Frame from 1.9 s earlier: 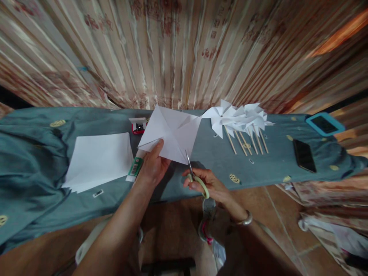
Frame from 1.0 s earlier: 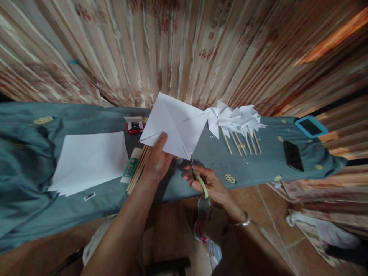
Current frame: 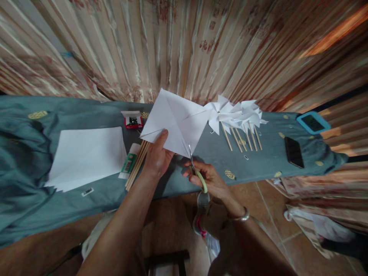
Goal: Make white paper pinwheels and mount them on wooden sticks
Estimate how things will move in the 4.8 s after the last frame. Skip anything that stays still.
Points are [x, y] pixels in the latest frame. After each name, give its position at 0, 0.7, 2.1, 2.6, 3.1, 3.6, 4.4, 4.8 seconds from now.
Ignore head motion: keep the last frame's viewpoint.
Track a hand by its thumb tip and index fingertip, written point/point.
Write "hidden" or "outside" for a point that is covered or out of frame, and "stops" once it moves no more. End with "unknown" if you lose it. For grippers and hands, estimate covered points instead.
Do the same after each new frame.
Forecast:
white paper square with diagonal cuts: [176, 122] [174, 122] [181, 126] [187, 129] [186, 128] [186, 131] stops
left hand: [169, 128]/[166, 120] [168, 127]/[164, 118] [175, 132]/[172, 123] [179, 137]/[180, 134] stops
right hand: [187, 178]/[182, 169] [186, 180]/[184, 171] [187, 179]/[185, 171] [190, 177]/[190, 175] [188, 175]/[188, 173] [188, 175]/[196, 176] stops

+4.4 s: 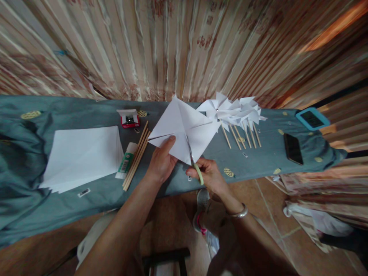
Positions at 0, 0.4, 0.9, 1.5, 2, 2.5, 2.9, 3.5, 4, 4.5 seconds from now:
white paper square with diagonal cuts: [183, 130] [184, 130] [184, 131] [184, 131] [181, 130] [181, 130] [182, 131] [178, 131] [171, 134] [178, 139]
scissors with light green handles: [194, 163] [194, 162] [194, 162] [194, 163] [193, 163] [193, 163] [194, 163] [192, 165] [216, 159] [212, 154]
left hand: [177, 136]/[178, 132] [177, 136]/[177, 130] [178, 137]/[179, 133] [176, 137]/[177, 133] [174, 136]/[176, 131] [173, 136]/[175, 131] [175, 137]/[176, 133] [174, 136]/[174, 133] [160, 141]/[160, 133] [167, 142]/[164, 134]
right hand: [185, 174]/[192, 175] [184, 173]/[192, 174] [185, 173]/[192, 173] [184, 174]/[191, 173] [184, 173]/[186, 172] [183, 172]/[185, 171] [184, 172]/[186, 173] [184, 178]/[188, 176] [207, 161]/[213, 151] [212, 154]/[215, 145]

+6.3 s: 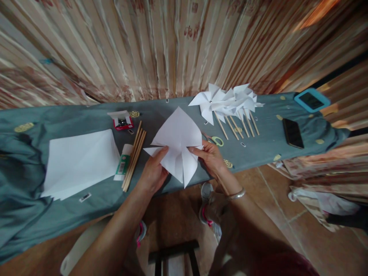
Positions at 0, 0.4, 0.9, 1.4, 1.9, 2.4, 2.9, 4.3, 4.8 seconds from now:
green and white glue stick: [123, 163] [123, 163] [123, 163] [123, 163] [123, 163] [123, 163] [123, 163] [125, 156] [157, 166]
left hand: [171, 147]/[172, 146] [176, 150]/[174, 146] [175, 150]/[172, 144] [179, 151]/[173, 150] [175, 148]/[166, 138] [171, 146]/[168, 143] [168, 154]/[152, 133] [126, 162]/[119, 144] [161, 170]/[151, 150]
right hand: [189, 150]/[188, 144] [189, 150]/[191, 149] [186, 152]/[188, 149] [197, 142]/[193, 142] [196, 145]/[193, 144] [195, 143]/[192, 143] [196, 138]/[197, 131] [182, 154]/[178, 146] [167, 178]/[162, 165]

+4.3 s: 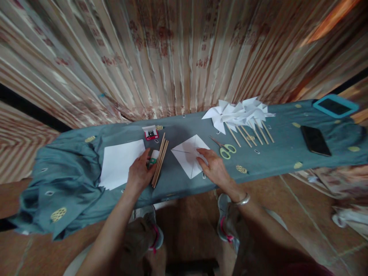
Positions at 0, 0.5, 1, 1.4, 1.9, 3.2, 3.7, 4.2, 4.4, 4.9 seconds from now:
scissors with light green handles: [223, 148] [223, 148] [223, 148] [223, 148] [223, 148] [223, 148] [223, 147] [226, 142] [221, 148] [223, 157]
green and white glue stick: [153, 159] [180, 165] [196, 165] [202, 167] [204, 168] [176, 160] [153, 162] [156, 158] [155, 161] [155, 161]
left hand: [154, 163]/[149, 149] [183, 167]/[174, 153] [191, 167]/[186, 159] [198, 174]/[193, 166] [199, 177]/[195, 168] [174, 151]/[172, 150] [156, 152]/[152, 149] [167, 152]/[165, 146] [189, 163]/[190, 159] [199, 172]/[200, 164]
right hand: [199, 158]/[195, 151] [187, 174]/[183, 165] [204, 171]/[200, 164] [209, 171]/[206, 163] [211, 169]/[208, 162] [217, 155]/[215, 151] [226, 151]/[226, 146] [228, 148]/[227, 147] [225, 153]/[222, 154] [227, 162]/[221, 162]

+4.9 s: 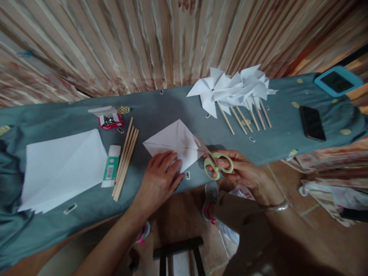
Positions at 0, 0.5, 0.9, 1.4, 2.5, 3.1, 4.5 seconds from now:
white paper square with diagonal cuts: [175, 144] [172, 150] [170, 153] [169, 154] [167, 151] [168, 151] [174, 159]
scissors with light green handles: [212, 157] [208, 160] [201, 169] [200, 173] [196, 171] [194, 171] [218, 167]
left hand: [180, 173]/[181, 163] [163, 176]/[170, 171] [166, 179]/[171, 172] [165, 179]/[171, 173] [164, 178]/[168, 171] [164, 179]/[168, 172] [154, 169]/[164, 168]
right hand: [217, 163]/[209, 160] [216, 169]/[207, 163] [210, 174]/[202, 176] [207, 177]/[201, 180] [202, 178]/[197, 179] [199, 177]/[201, 183] [235, 178]/[218, 173]

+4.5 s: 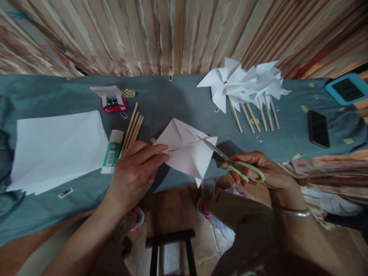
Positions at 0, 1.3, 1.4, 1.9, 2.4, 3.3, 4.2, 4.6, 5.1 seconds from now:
scissors with light green handles: [230, 162] [233, 160] [225, 163] [215, 168] stops
left hand: [160, 158]/[170, 158] [177, 175]/[182, 171] [176, 175]/[181, 172] [176, 177]/[180, 175] stops
right hand: [246, 174]/[225, 168] [250, 170]/[223, 166] [240, 171]/[221, 171] [228, 175]/[215, 177] [228, 176]/[215, 175] [223, 173]/[214, 178] [222, 176]/[215, 178] stops

